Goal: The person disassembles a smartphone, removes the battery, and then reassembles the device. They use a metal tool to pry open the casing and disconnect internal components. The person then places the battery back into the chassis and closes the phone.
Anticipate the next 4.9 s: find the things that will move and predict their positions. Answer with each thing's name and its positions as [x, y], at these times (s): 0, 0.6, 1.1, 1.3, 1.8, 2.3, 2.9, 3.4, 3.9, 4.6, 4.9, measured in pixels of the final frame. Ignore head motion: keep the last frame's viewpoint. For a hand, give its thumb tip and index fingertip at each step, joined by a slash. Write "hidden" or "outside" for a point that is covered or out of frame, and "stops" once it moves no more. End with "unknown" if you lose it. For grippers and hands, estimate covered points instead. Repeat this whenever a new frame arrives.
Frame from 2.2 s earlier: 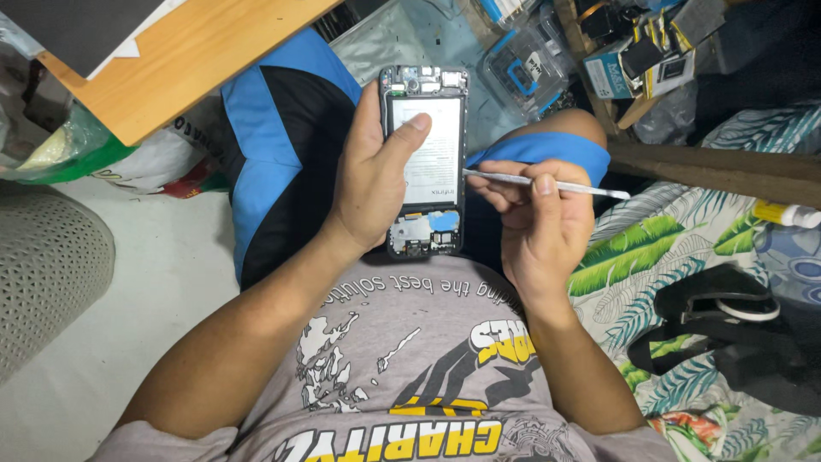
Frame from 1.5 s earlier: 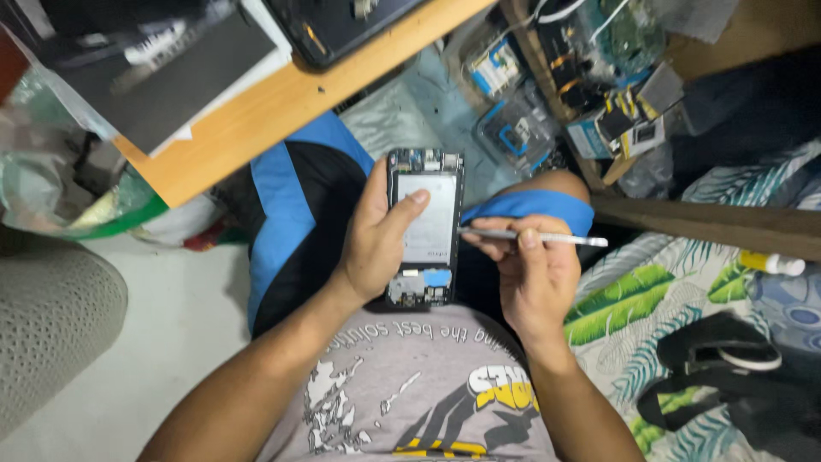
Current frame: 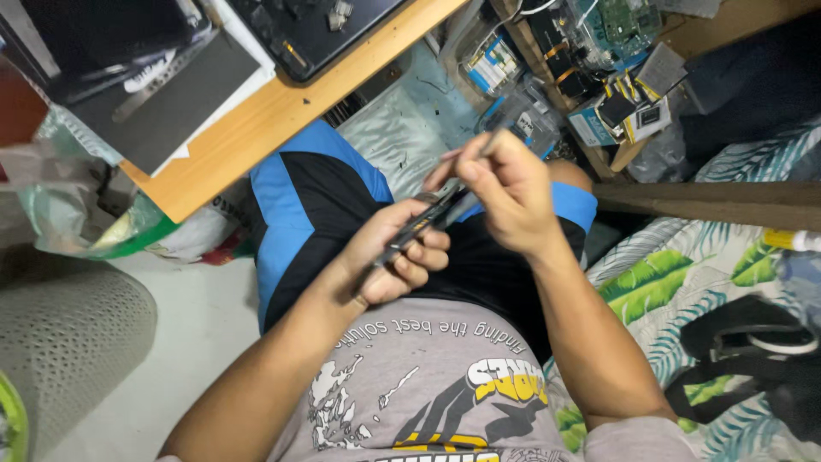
black smartphone with open back: [413, 231] [402, 227] [416, 214] [414, 216] [415, 214] [417, 213] [412, 200] [416, 235] [418, 237] [410, 233] [406, 230]
silver phone battery: hidden hidden [417, 201] [413, 204] [405, 203] [378, 203] [377, 194] [438, 183] [433, 178] stops
slim metal pry tool: [472, 164] [443, 130] [525, 191] [505, 204] [507, 213] [545, 194] [429, 226] [525, 147] [497, 170] [499, 167] [492, 185]
left hand: [426, 195]/[434, 233] [414, 190]/[452, 221] [427, 197]/[385, 116] [437, 215]/[388, 121] [455, 223]/[390, 128] [405, 215]/[391, 131] [401, 191]/[371, 122] [430, 211]/[436, 196] [429, 212]/[433, 209] [424, 206]/[423, 205] [423, 204]/[421, 201]
right hand: [466, 166]/[464, 169] [432, 137]/[431, 145] [493, 197]/[488, 189] [492, 204]/[482, 200] [488, 213]/[478, 208] [548, 188]/[524, 204] [412, 235]/[415, 206] [474, 157]/[481, 146] [451, 188]/[453, 180] stops

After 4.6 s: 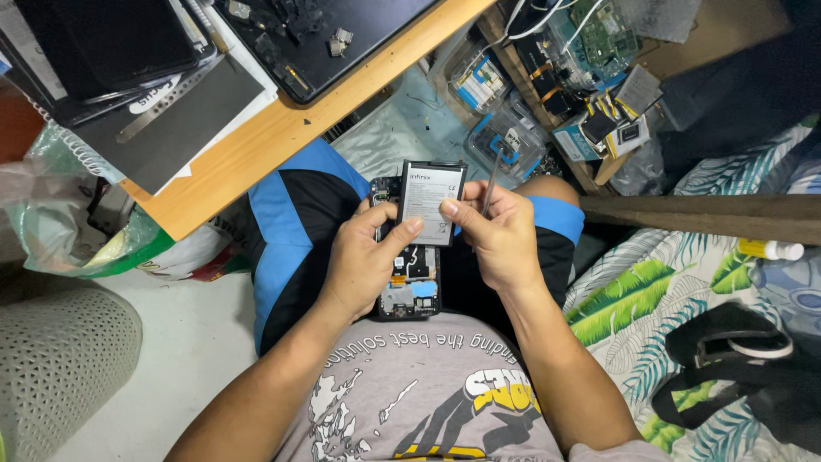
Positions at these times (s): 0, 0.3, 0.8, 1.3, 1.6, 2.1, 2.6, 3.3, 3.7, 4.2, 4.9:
black smartphone with open back: [407, 252] [402, 249] [400, 252] [395, 259] [399, 258] [403, 259] [431, 247] [411, 253] [421, 230] [449, 247] [412, 218]
silver phone battery: [430, 203] [427, 203] [431, 212] [478, 176] [372, 178] [430, 187] [489, 126] [489, 78] stops
slim metal pry tool: [490, 187] [483, 204] [488, 198] [538, 181] hidden hidden hidden hidden hidden hidden [425, 294]
left hand: [420, 225]/[419, 224] [419, 223]/[416, 221] [419, 233]/[406, 233] [421, 241]/[410, 235] [408, 230]/[406, 215] [403, 227]/[408, 213] [431, 231]/[428, 186] [417, 236]/[391, 174] [429, 220]/[418, 175] [446, 225]/[453, 178] [402, 202]/[400, 156]
right hand: [447, 205]/[452, 203] [442, 207]/[448, 206] [450, 212]/[456, 214] [496, 180]/[495, 172] [405, 186]/[409, 167] [476, 158]/[463, 151] [497, 122]/[493, 126] [480, 138]/[487, 142] [503, 140]/[494, 146] [557, 210]/[525, 218] [421, 275]/[417, 253]

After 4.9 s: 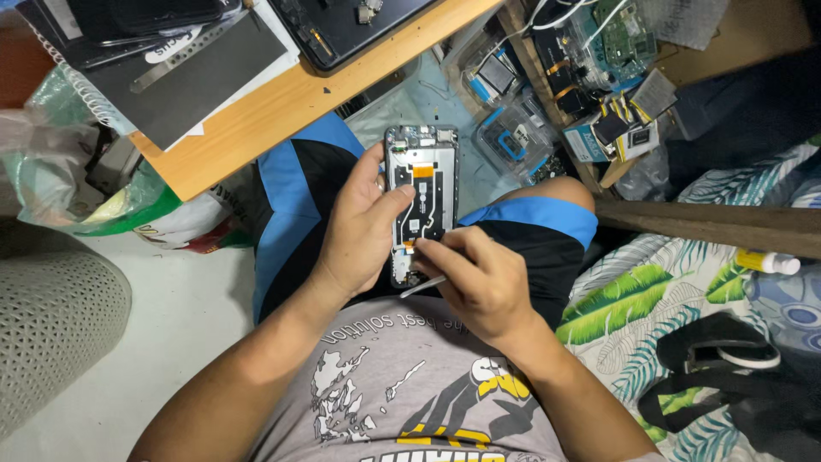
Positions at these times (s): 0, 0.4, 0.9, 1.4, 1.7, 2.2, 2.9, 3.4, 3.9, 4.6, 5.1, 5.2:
black smartphone with open back: [421, 207] [420, 208] [427, 225] [425, 232] [426, 237] [418, 234] [419, 235] [423, 239] [425, 239] stops
slim metal pry tool: [428, 284] [426, 299] [464, 264] [475, 218] [487, 194] [473, 197] [454, 201] [463, 213] [462, 229] [470, 211] [484, 197] [481, 198]
left hand: [412, 190]/[415, 143] [412, 192]/[415, 147] [416, 205]/[420, 161] [417, 210]/[421, 166] [417, 214]/[420, 169] [411, 209]/[410, 167] [419, 220]/[421, 179] [425, 223]/[425, 179] [433, 233]/[433, 180] [434, 226]/[434, 175] stops
right hand: [426, 264]/[425, 242] [426, 251]/[429, 239] [455, 223]/[460, 220] [463, 181]/[472, 175] [480, 157]/[487, 152] [476, 178]/[475, 176] [463, 191]/[450, 194] [446, 199]/[449, 185] [450, 209]/[457, 190] [453, 202]/[453, 184] [455, 201]/[462, 193] [453, 201]/[462, 195]

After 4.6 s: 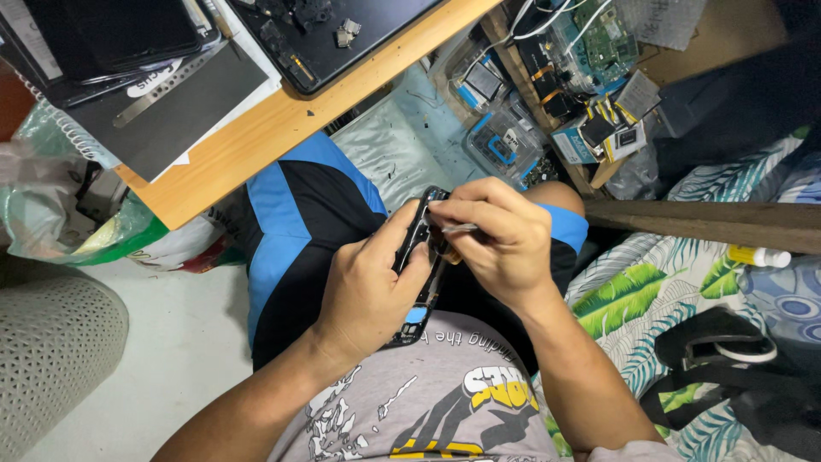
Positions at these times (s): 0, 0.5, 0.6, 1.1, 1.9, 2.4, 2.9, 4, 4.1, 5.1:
black smartphone with open back: [421, 266] [421, 261] [420, 261] [420, 259] [411, 248] [405, 226] [404, 214] [373, 250] [371, 250] [390, 250]
slim metal pry tool: [459, 228] [472, 212] [469, 214] [462, 247] [474, 216] [480, 199] [469, 193] [499, 106] [475, 24] outside
left hand: [424, 245]/[421, 195] [425, 245]/[424, 193] [424, 242]/[423, 192] [422, 241]/[418, 189] [399, 229]/[393, 178] [432, 277]/[402, 230] [412, 258]/[404, 193] [341, 235]/[390, 207] [341, 237]/[384, 205] [355, 215]/[418, 211]
right hand: [442, 219]/[440, 203] [444, 218]/[450, 210] [442, 218]/[450, 212] [439, 217]/[447, 199] [460, 225]/[452, 215] [444, 203]/[444, 204] [435, 202]/[440, 208] [496, 125]/[491, 105] [489, 57]/[485, 27] [593, 38]/[608, 27]

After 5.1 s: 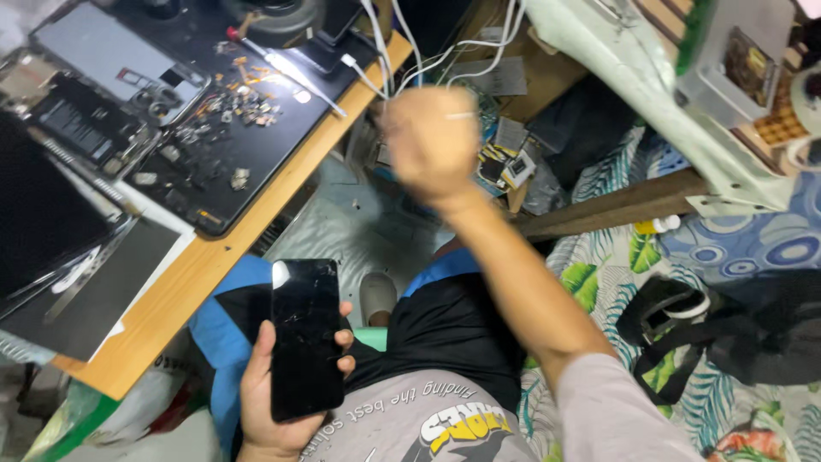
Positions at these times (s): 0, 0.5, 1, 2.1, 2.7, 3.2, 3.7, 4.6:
thin black and gold pry card: hidden hidden [601, 96] [345, 279] [342, 277] [340, 277] [330, 291] [324, 324]
left hand: [262, 321]/[323, 294] [274, 320]/[332, 292] [273, 314]/[330, 287] [274, 343]/[311, 291] [287, 340]/[313, 291] [292, 340]/[317, 292] [296, 343]/[316, 293] [282, 334]/[308, 288]

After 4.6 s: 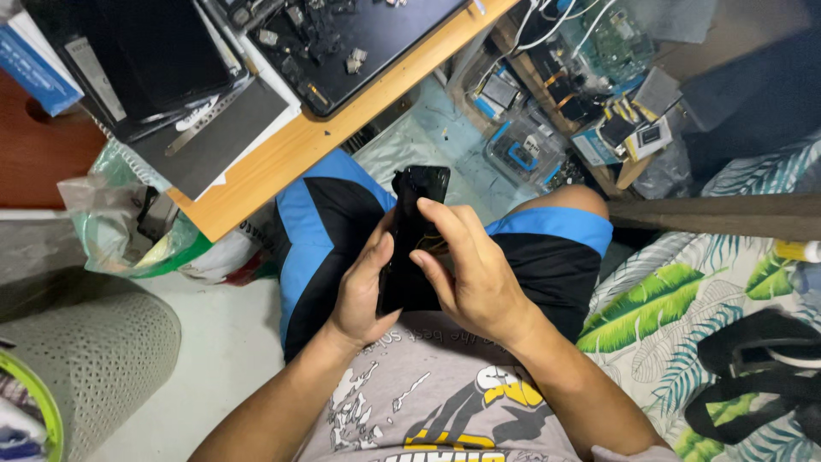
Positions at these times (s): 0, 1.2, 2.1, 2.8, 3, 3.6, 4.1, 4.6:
black smartphone with open back: [413, 240] [401, 203] [379, 174] [370, 173] [372, 174] [383, 181] [392, 188] [399, 195]
thin black and gold pry card: [432, 239] [418, 263] [431, 269] [449, 263] [451, 261] [451, 257] [451, 251] [460, 238]
left hand: [385, 237]/[416, 202] [371, 199]/[405, 170] [334, 168]/[392, 145] [320, 163]/[382, 136] [321, 162]/[384, 137] [329, 167]/[401, 144] [340, 171]/[418, 153] [349, 178]/[429, 167]
right hand: [415, 259]/[424, 202] [404, 283]/[404, 232] [415, 287]/[419, 239] [430, 276]/[444, 233] [432, 275]/[446, 232] [435, 272]/[447, 229] [436, 269]/[445, 220] [440, 259]/[450, 206]

